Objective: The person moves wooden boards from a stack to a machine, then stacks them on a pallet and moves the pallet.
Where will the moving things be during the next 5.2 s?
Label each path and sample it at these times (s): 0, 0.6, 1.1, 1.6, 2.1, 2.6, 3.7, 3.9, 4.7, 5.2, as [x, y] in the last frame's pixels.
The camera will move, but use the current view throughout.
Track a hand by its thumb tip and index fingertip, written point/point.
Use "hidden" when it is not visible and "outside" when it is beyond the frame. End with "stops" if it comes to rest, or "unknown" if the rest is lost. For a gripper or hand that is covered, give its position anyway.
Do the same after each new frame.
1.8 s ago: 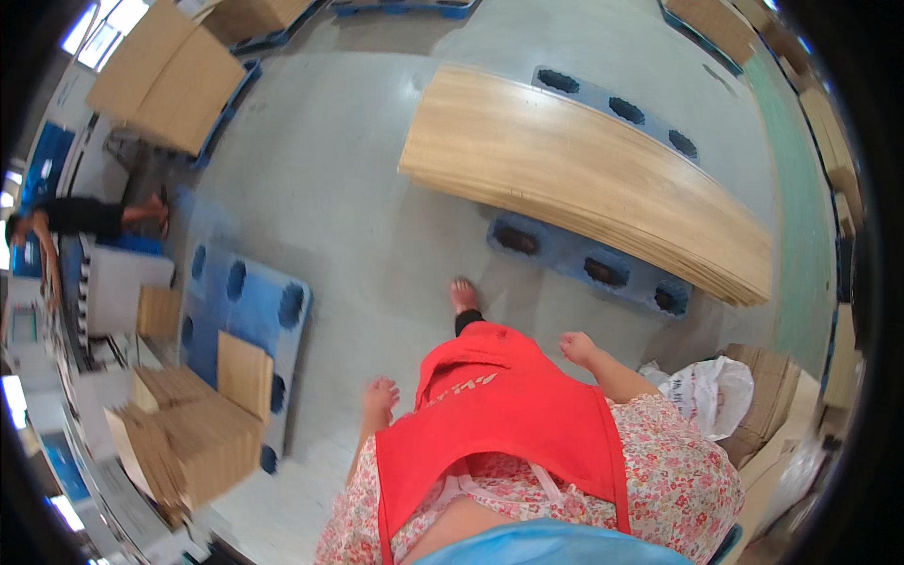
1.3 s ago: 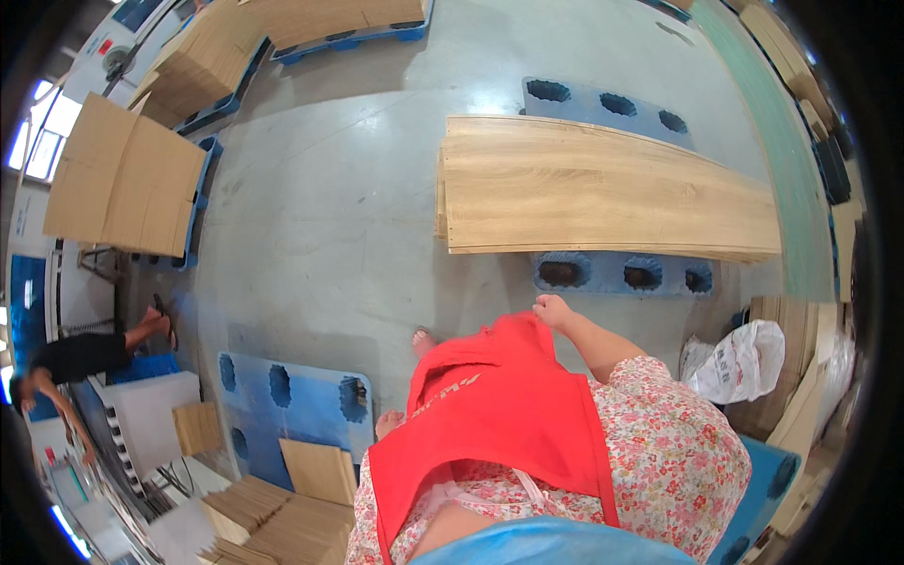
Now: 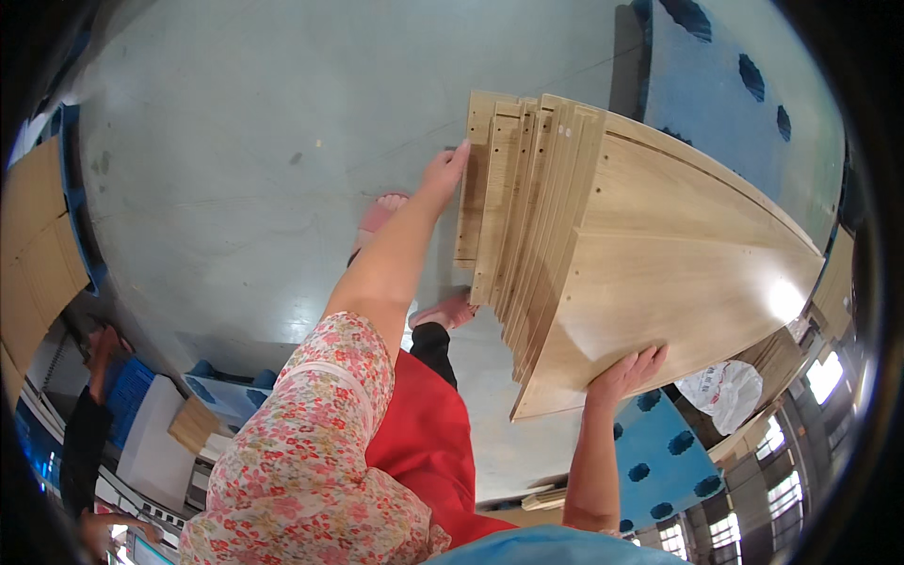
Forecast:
left hand: [467, 143]/[461, 161] [466, 135]/[467, 137] [452, 132]/[455, 136] [467, 139]/[469, 158] [492, 182]/[484, 194] [492, 183]/[486, 194] [499, 256]/[503, 251] [469, 275]/[468, 263] [294, 264]/[285, 262] [263, 284]/[266, 254]
right hand: [633, 355]/[658, 343] [619, 347]/[645, 337] [612, 369]/[639, 357] [649, 362]/[675, 347] [451, 86]/[450, 74] [478, 141]/[488, 136] [474, 217]/[473, 203] [452, 229]/[451, 212] [445, 457]/[439, 462] [378, 457]/[368, 445]

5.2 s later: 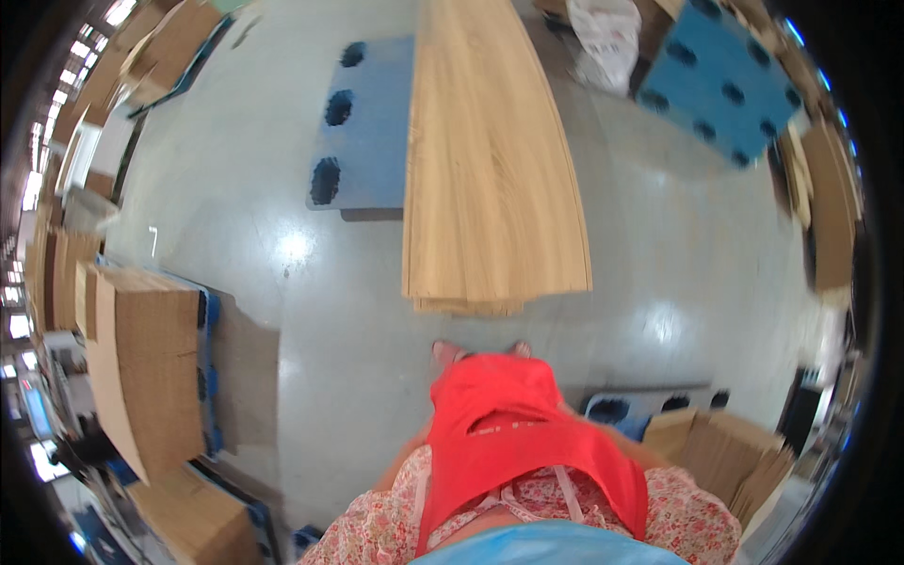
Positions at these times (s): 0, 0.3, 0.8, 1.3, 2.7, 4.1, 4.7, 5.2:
long wooden board: [487, 127] [487, 127] [487, 127] [487, 127] [523, 193] [529, 135] [517, 85] [492, 41]
left hand: [429, 421]/[427, 418] [427, 395]/[428, 391] [499, 359]/[485, 350] [534, 266]/[520, 220] [544, 288]/[508, 238] [576, 210]/[520, 207] [531, 113]/[496, 124] [523, 66]/[482, 71]
right hand: [581, 406]/[579, 410] [572, 463]/[573, 464] [522, 481]/[519, 479] [488, 496]/[487, 496] [571, 188]/[564, 191] [562, 148]/[566, 154] [549, 108]/[556, 114] [530, 61]/[537, 67]

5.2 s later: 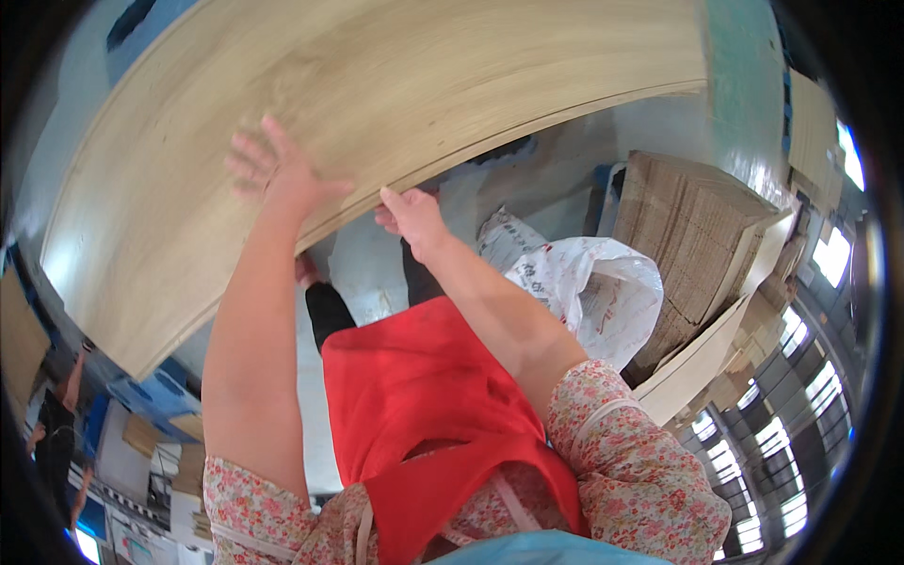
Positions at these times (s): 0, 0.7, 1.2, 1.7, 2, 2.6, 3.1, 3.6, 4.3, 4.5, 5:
long wooden board: [353, 106] [478, 41] [487, 36] [281, 106] [254, 129] [256, 208] [296, 182] [116, 496] stops
left hand: [341, 187]/[261, 122] [318, 201]/[242, 134] [311, 206]/[244, 142] [359, 200]/[277, 130] [322, 218]/[247, 162] [214, 317]/[166, 300] [334, 411]/[320, 403] [346, 426]/[334, 412] [367, 430]/[362, 413] [367, 429]/[363, 411] [356, 430]/[360, 409]
right hand: [383, 188]/[382, 202] [526, 117]/[515, 119] [573, 99]/[560, 103] [537, 124]/[514, 130] [512, 137]/[487, 143] [387, 223]/[372, 224] [445, 189]/[435, 193] [370, 361]/[377, 346] [483, 332]/[486, 334] [498, 336]/[503, 336] [491, 401]/[484, 407]

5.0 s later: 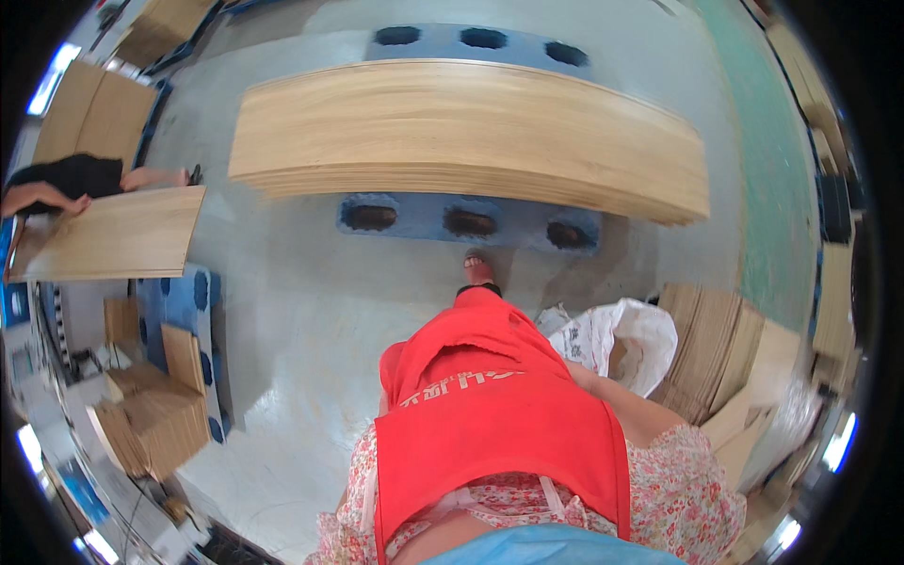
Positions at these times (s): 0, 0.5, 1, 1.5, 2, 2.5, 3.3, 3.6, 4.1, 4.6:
left hand: [388, 378]/[393, 380] [350, 369]/[343, 370] [350, 395]/[366, 385] [307, 367]/[319, 369] [255, 338]/[268, 343] [222, 323]/[234, 326] [197, 342]/[209, 340] [196, 357]/[211, 358] [203, 349]/[216, 351] [199, 352]/[207, 348]
right hand: [542, 354]/[530, 370] [491, 225]/[494, 225] [345, 251]/[356, 242] [307, 238]/[314, 237] [259, 199]/[266, 196] [230, 216]/[237, 216] [155, 246]/[160, 242] [146, 291]/[147, 287] [172, 332]/[168, 331] [162, 332]/[165, 326]

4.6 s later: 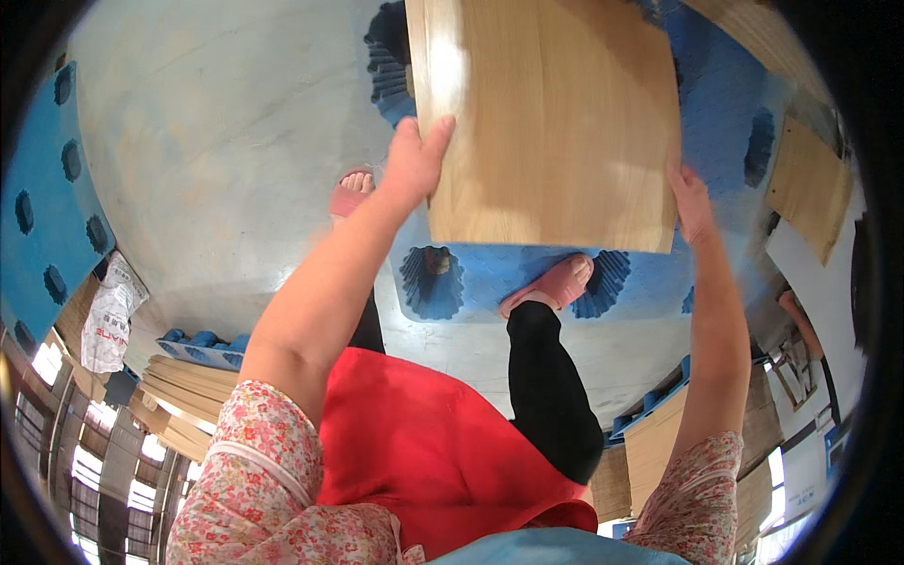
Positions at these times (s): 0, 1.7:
left hand: [451, 124]/[433, 130] [68, 436]/[53, 383]
right hand: [669, 161]/[658, 166] outside

